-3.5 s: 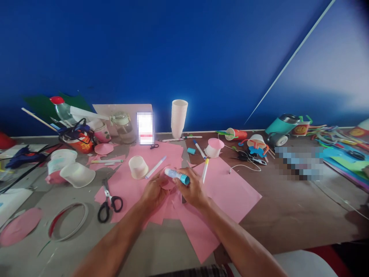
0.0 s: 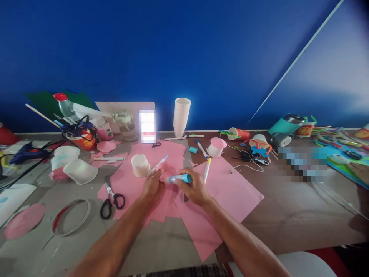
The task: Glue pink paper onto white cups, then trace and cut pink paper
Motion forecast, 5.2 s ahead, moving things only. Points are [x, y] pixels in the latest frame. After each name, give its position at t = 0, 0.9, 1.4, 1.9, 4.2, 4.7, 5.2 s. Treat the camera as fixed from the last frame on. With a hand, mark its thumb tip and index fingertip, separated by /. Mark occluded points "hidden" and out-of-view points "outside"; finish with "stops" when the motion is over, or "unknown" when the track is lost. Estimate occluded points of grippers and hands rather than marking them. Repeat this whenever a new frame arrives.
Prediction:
blue and white glue stick: [179, 178] [191, 162] [184, 166] [186, 170] [185, 172] [184, 181] [176, 168]
pink paper cone: [167, 177] [169, 174] [180, 191] [180, 195] [178, 198] [165, 203] [178, 193]
left hand: [165, 168]/[165, 168] [168, 167]/[170, 165] [179, 181]/[186, 180] [180, 184]/[185, 189] [181, 188]/[184, 195] [171, 190]/[176, 203] [181, 183]/[182, 188]
right hand: [177, 179]/[178, 178] [188, 168]/[188, 160] [182, 169]/[182, 166] [188, 167]/[185, 170] [182, 171]/[184, 173] [190, 170]/[179, 180] [193, 161]/[185, 163]

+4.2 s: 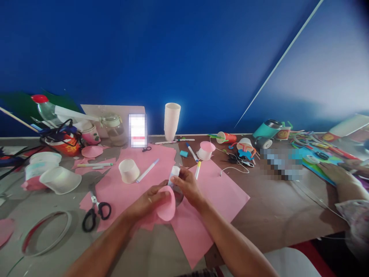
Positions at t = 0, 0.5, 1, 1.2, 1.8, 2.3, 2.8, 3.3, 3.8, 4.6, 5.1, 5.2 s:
blue and white glue stick: [174, 177] [172, 187] [164, 174] [162, 178] [151, 183] [150, 179] [154, 180] [156, 180] [153, 182] [159, 179] [185, 153] [180, 154]
blue glue stick cap: [184, 153] [184, 153] [184, 153] [184, 153] [184, 153] [180, 153] [178, 157] [172, 167] [168, 171] [171, 167] [193, 151] [186, 157]
pink paper cone: [166, 204] [153, 210] [167, 199] [171, 201] [172, 201] [171, 197] [172, 198] [173, 200] [171, 200] [168, 198] [156, 182] [155, 182]
left hand: [169, 193]/[172, 200] [159, 197]/[163, 210] [170, 189]/[171, 194] [171, 191]/[170, 196] [170, 190]/[165, 196] [169, 188]/[169, 193] [169, 190]/[166, 196] [168, 193]/[166, 197] [167, 192]/[166, 195] [167, 188]/[170, 187] [155, 173]/[158, 171] [154, 173]/[157, 170]
right hand: [170, 177]/[173, 178] [178, 176]/[168, 185] [182, 166]/[175, 167] [186, 160]/[183, 162] [184, 157]/[182, 161] [182, 159]/[180, 155] [178, 158]/[176, 151] [174, 168]/[173, 161] [167, 175]/[169, 166] [171, 169]/[173, 161] [190, 154]/[192, 149] [188, 156]/[190, 150]

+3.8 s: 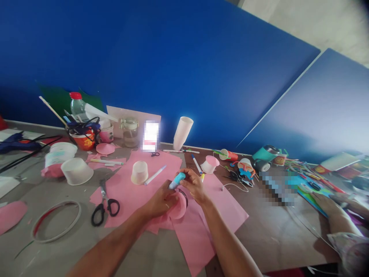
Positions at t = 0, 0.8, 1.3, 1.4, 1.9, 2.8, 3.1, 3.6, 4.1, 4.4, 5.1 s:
blue and white glue stick: [175, 182] [178, 180] [196, 163] [191, 163] [185, 161] stops
blue glue stick cap: [180, 177] [181, 174] [200, 163] [194, 167] [184, 168] stops
pink paper cone: [178, 205] [176, 203] [166, 186] [165, 186] [167, 183] [186, 170] [184, 171] [177, 174] [171, 177] stops
short white paper cup: [140, 172] [140, 172] [140, 172] [140, 172] [140, 172] [142, 171] [150, 172] [168, 182] [167, 184] [167, 185] [169, 187]
white pen with pale blue cap: [155, 175] [155, 175] [155, 175] [155, 175] [155, 175] [155, 175] [160, 179] [177, 186] [179, 185] [181, 184] [187, 180]
left hand: [174, 198]/[173, 200] [177, 193]/[179, 193] [167, 177]/[168, 176] [167, 177]/[168, 175] [166, 177]/[168, 172] [143, 162]/[139, 155] [158, 174]/[150, 163] [171, 191]/[171, 177] [170, 191]/[170, 181] [172, 189]/[171, 183] [171, 192]/[170, 180]
right hand: [180, 180]/[181, 172] [181, 176]/[183, 169] [197, 164]/[199, 160] [195, 167]/[197, 161] [172, 182]/[171, 183] [193, 169]/[191, 173] [192, 171]/[190, 174] [187, 173]/[182, 173] [178, 182]/[173, 183] [176, 185]/[170, 185] [179, 175]/[171, 166]

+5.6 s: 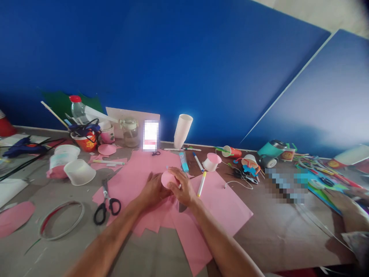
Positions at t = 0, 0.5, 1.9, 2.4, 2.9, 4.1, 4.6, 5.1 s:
pink paper cone: [168, 179] [171, 180] hidden hidden [162, 163] [159, 163] [159, 162] [162, 167]
short white paper cup: [168, 187] [171, 189] hidden hidden [164, 177] [162, 176] [161, 174] [163, 178]
right hand: [169, 182]/[166, 170] [188, 172]/[182, 160] [179, 178]/[177, 165] [174, 182]/[173, 168] [176, 179]/[175, 168] [174, 181]/[174, 172] [175, 182]/[176, 180] [178, 182]/[176, 177]

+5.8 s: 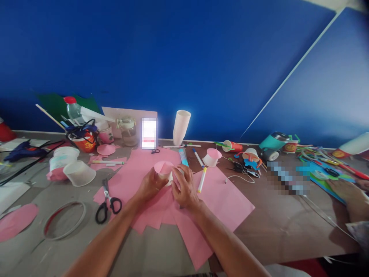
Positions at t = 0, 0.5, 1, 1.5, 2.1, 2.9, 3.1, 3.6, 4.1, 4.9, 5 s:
pink paper cone: [163, 168] [165, 168] [164, 168] [166, 169] [167, 168] [169, 173] [172, 176] [170, 179] [170, 178] [169, 179] [171, 176]
short white paper cup: [167, 178] [168, 180] [168, 182] [169, 181] [170, 181] [171, 184] [174, 185] hidden hidden hidden hidden
right hand: [175, 180]/[171, 166] [171, 182]/[164, 173] [171, 184]/[163, 173] [171, 183]/[165, 173] [170, 185]/[164, 172] [178, 178]/[179, 163] [178, 178]/[177, 162] [172, 180]/[166, 171] [170, 180]/[165, 169] [167, 181]/[164, 171] [170, 180]/[170, 165]

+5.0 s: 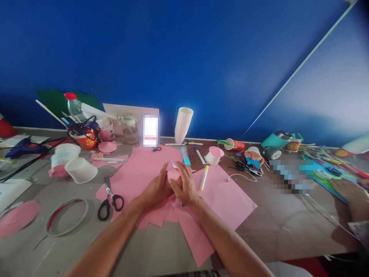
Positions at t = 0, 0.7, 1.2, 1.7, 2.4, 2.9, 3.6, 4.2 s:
pink paper cone: [174, 174] [166, 162] [171, 158] [161, 167] [162, 169] [164, 170] stops
short white paper cup: hidden [169, 173] [172, 172] [168, 179] [167, 181] [168, 185] [169, 183] [170, 181]
right hand: [173, 177]/[173, 163] [177, 174]/[176, 164] [178, 172]/[172, 169] [175, 174]/[168, 180] [171, 174]/[167, 176] [175, 175]/[167, 176] [171, 175]/[171, 176] [173, 175]/[174, 172]

